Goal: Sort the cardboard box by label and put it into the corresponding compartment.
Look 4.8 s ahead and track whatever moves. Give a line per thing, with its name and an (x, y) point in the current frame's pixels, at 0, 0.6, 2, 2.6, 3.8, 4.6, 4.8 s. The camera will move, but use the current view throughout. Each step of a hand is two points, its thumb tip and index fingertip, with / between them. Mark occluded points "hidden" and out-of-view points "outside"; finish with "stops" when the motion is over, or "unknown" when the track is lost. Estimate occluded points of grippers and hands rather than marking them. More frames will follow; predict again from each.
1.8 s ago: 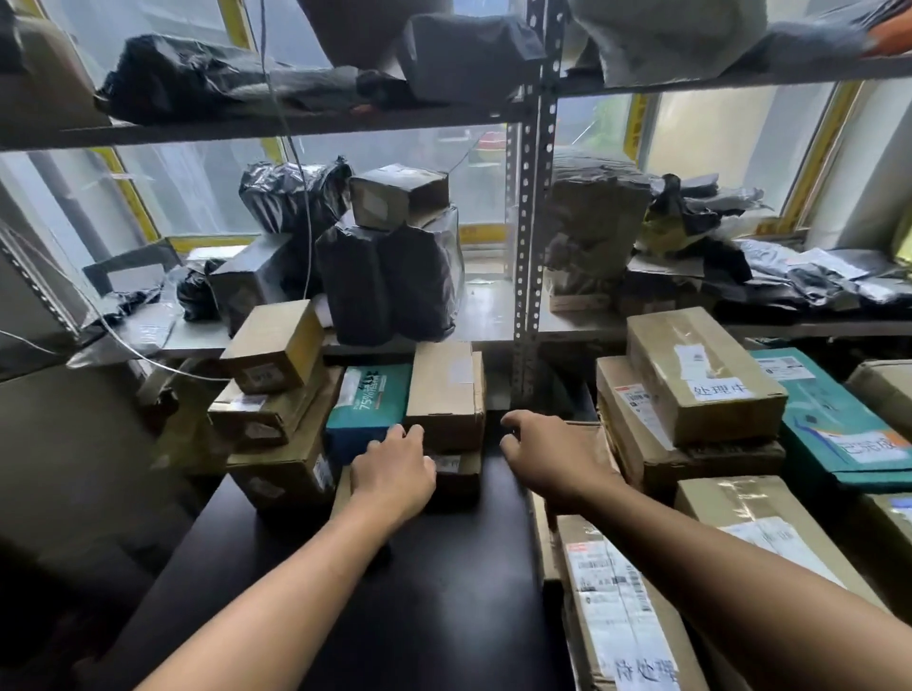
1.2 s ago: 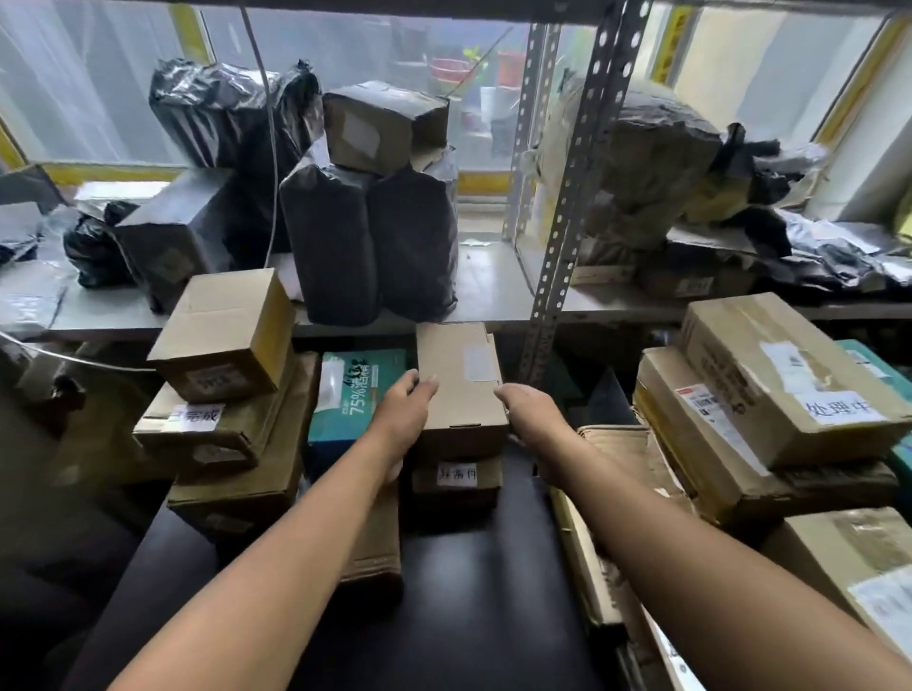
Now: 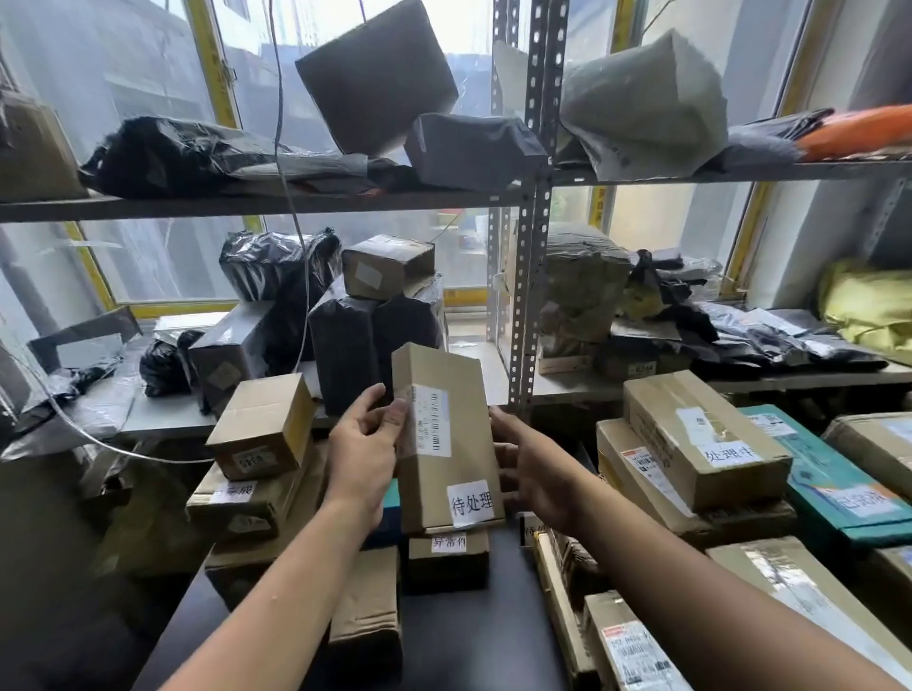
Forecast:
flat cardboard box labeled 待处理: (445, 439) (476, 434) (576, 499) stops
cardboard box marked 1229-0253: (461, 485) (461, 485) (461, 485) (461, 485) (460, 491) (510, 409) (538, 406)
left hand: (401, 401)/(391, 385) (417, 402)/(442, 411) (547, 485)/(565, 489) (430, 488)/(430, 490) (426, 446)/(438, 460) (466, 367)/(493, 383) (501, 369)/(529, 386)
right hand: (487, 410)/(459, 432) (537, 403)/(502, 427) (603, 462)/(598, 481) (495, 463)/(493, 468) (483, 458)/(473, 471) (584, 363)/(553, 392) (621, 359)/(585, 387)

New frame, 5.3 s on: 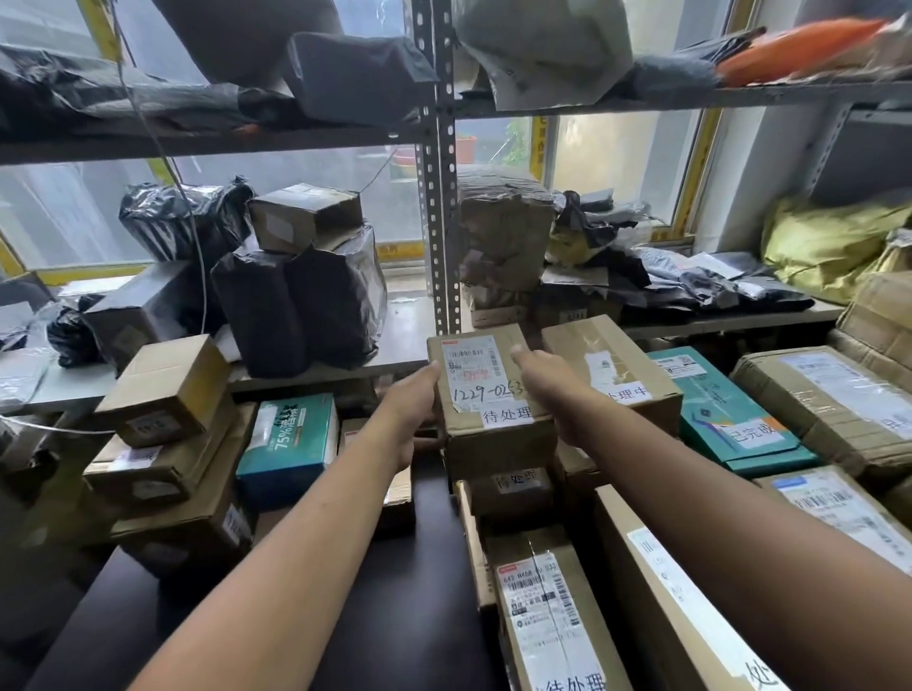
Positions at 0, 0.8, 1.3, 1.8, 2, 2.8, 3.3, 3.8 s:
cardboard box marked 1229-0253: (489, 396) (494, 421) stops
cardboard box labeled 处理中 and 0346: (165, 389) (165, 389) (165, 389) (159, 387) (159, 402) (198, 401) (180, 389) (176, 379)
left hand: (443, 357)/(469, 379) (269, 431)/(263, 411) (53, 438)/(70, 430) (47, 385)/(97, 387) (45, 386)/(89, 397) (71, 378)/(95, 359) (53, 378)/(88, 367) (48, 376)/(109, 391)
right hand: (513, 341)/(511, 365) (377, 406)/(366, 399) (206, 417)/(214, 400) (152, 381)/(165, 395) (177, 372)/(171, 407) (209, 359)/(212, 386) (162, 366)/(173, 384) (136, 376)/(142, 403)

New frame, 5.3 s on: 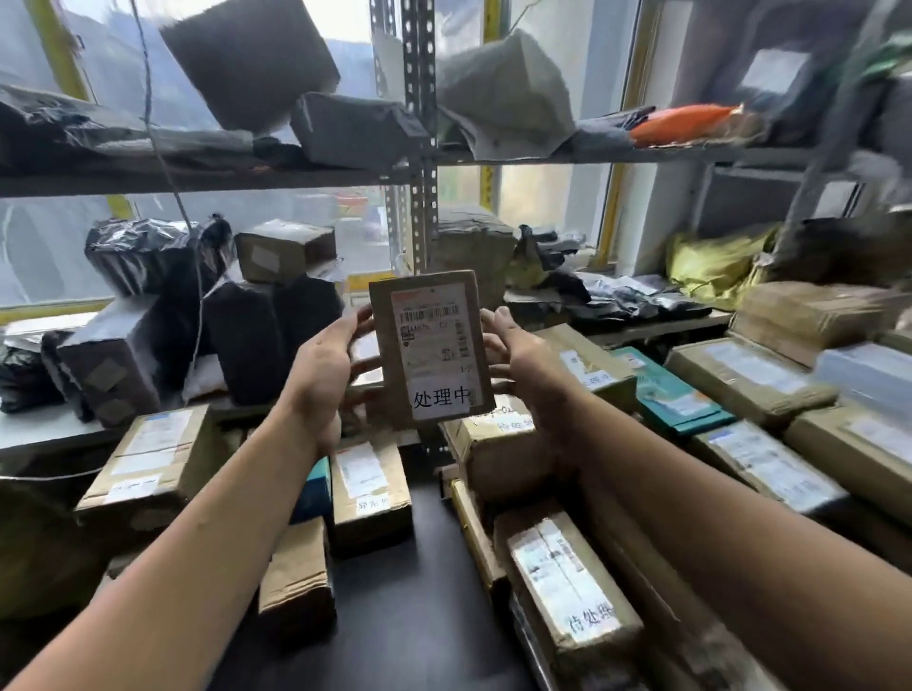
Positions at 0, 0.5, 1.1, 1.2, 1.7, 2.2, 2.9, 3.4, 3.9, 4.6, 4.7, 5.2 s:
cardboard box labeled 处理中 and 0346: (432, 348) (646, 419) (640, 443) stops
cardboard box labeled 已完成: (154, 467) (154, 467) (154, 467) (154, 467) (154, 467) (154, 467) (152, 464) (164, 508) (227, 404) (677, 308) (791, 324) outside
left hand: (348, 309)/(391, 308) (640, 383)/(649, 393) (640, 410)/(623, 418) (626, 394)/(611, 392) (461, 398)/(449, 390) (242, 473)/(246, 463) (88, 465)/(114, 476) (112, 483)/(142, 497) (157, 379)/(192, 390) (587, 249)/(615, 280) (687, 267)/(718, 296) (798, 293)/(830, 311)
right hand: (497, 313)/(465, 329) (707, 356)/(680, 390) (713, 375)/(696, 401) (706, 367)/(692, 391) (563, 359)/(548, 357) (345, 417)/(345, 417) (181, 465)/(173, 465) (209, 460)/(194, 484) (282, 362)/(251, 390) (790, 275)/(715, 291) outside/(822, 309) outside

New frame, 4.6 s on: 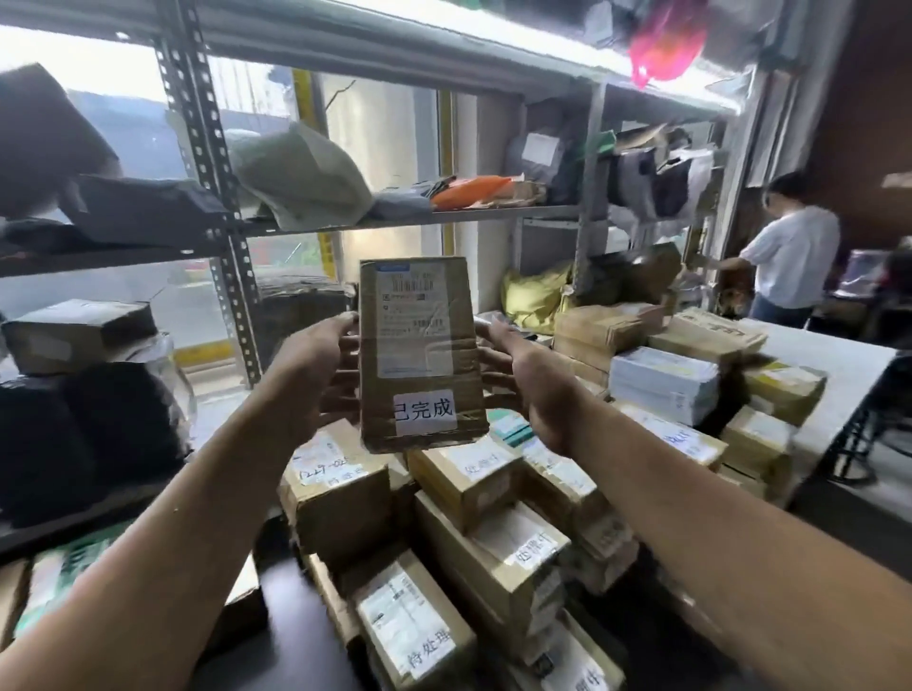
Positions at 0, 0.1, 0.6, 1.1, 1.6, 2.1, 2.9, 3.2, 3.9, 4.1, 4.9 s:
cardboard box labeled 已完成: (419, 353) (484, 356) (577, 357) (518, 335) (471, 387) (479, 392) (488, 376) stops
left hand: (349, 312)/(383, 334) (432, 318)/(460, 338) (538, 324)/(562, 336) (501, 314)/(517, 329) (474, 354)/(475, 365) (484, 349)/(482, 352) (274, 508)/(251, 490) outside outside outside outside
right hand: (498, 317)/(454, 335) (576, 318)/(529, 339) (670, 326)/(627, 339) (580, 304)/(550, 319) (512, 335)/(500, 354) (518, 342)/(506, 342) (368, 440)/(349, 440) (205, 618)/(185, 605) (81, 593)/(78, 580) (66, 609)/(67, 596) outside

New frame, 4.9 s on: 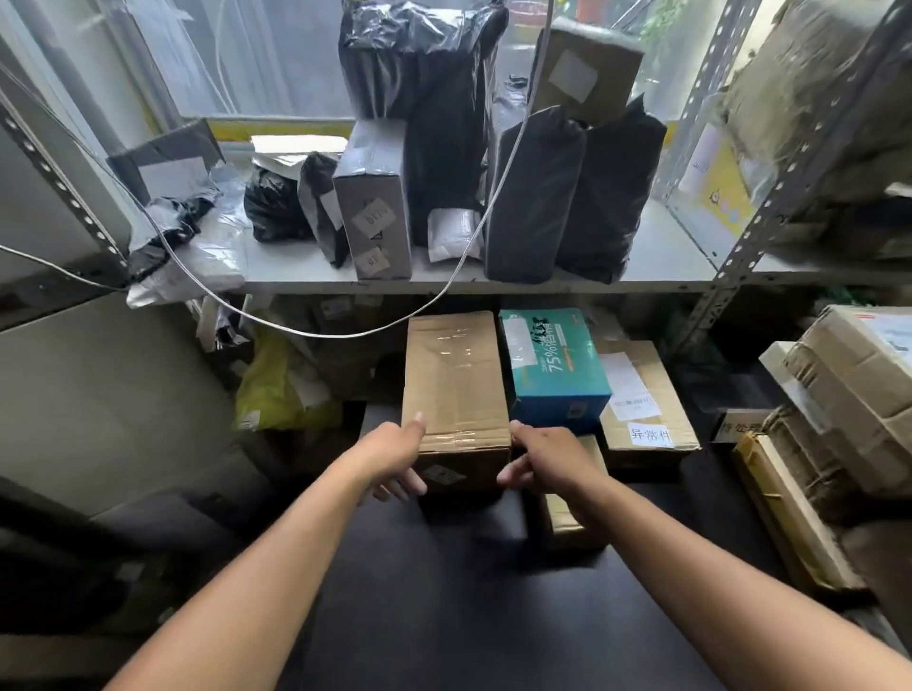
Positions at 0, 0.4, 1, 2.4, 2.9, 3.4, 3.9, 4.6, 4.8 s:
large taped cardboard box labeled 待处理: (456, 399) (454, 399) (432, 526) (401, 518) (460, 507) (699, 607) outside outside outside
left hand: (418, 414)/(403, 443) (418, 421)/(415, 419) (395, 497)/(405, 484) (307, 466)/(380, 491) (358, 420)/(437, 483) (656, 507)/(661, 540) outside outside outside
right hand: (509, 420)/(502, 457) (492, 432)/(482, 459) (495, 537)/(486, 569) (463, 475)/(428, 488) (567, 466)/(515, 476) outside/(772, 570) outside outside outside

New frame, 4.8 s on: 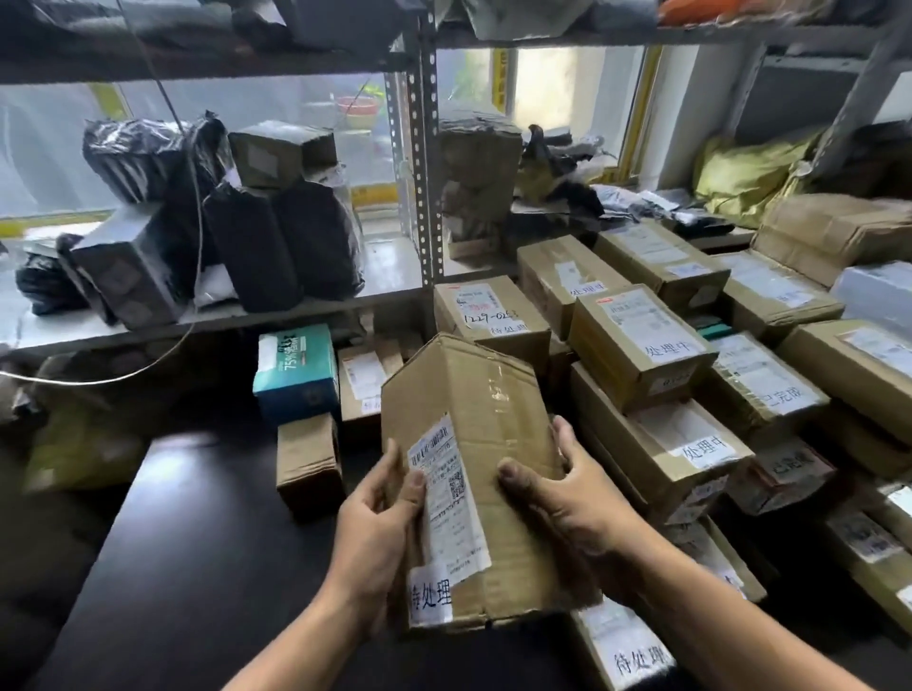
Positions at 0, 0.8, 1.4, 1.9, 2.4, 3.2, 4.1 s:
large taped cardboard box labeled 待处理: (477, 482) (547, 448) (555, 415) stops
small creased cardboard box: (309, 462) (309, 462) (309, 462) (309, 462) (309, 462) (316, 465) (235, 375)
left hand: (425, 476)/(400, 439) (512, 422)/(560, 433) (502, 401)/(469, 393) (370, 373)/(347, 350) (270, 377)/(256, 362) (283, 449)/(273, 454) (181, 355)/(229, 372)
right hand: (494, 465)/(539, 405) (595, 416)/(592, 374) (580, 377)/(561, 348) (473, 334)/(458, 320) (344, 343)/(343, 344) (310, 435)/(315, 455) (266, 369)/(256, 366)

